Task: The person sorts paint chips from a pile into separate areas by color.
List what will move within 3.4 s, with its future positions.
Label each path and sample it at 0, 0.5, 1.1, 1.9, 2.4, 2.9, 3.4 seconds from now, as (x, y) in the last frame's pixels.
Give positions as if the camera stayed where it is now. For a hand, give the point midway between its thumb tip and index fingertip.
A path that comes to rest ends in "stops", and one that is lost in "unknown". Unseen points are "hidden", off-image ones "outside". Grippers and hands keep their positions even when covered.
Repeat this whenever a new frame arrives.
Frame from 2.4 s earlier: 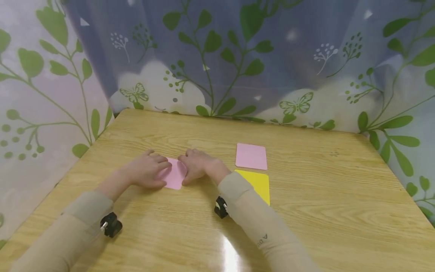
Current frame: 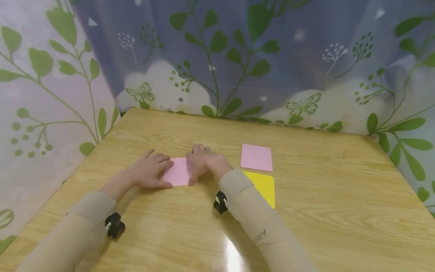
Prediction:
pink square paint chip: (177, 172) (178, 172) (177, 172) (190, 162) (216, 157) (248, 152) (257, 155)
left hand: (175, 172) (175, 172) (176, 172) (187, 163) (210, 160) (239, 154) (248, 155)
right hand: (192, 170) (190, 170) (189, 170) (200, 161) (225, 158) (254, 155) (262, 158)

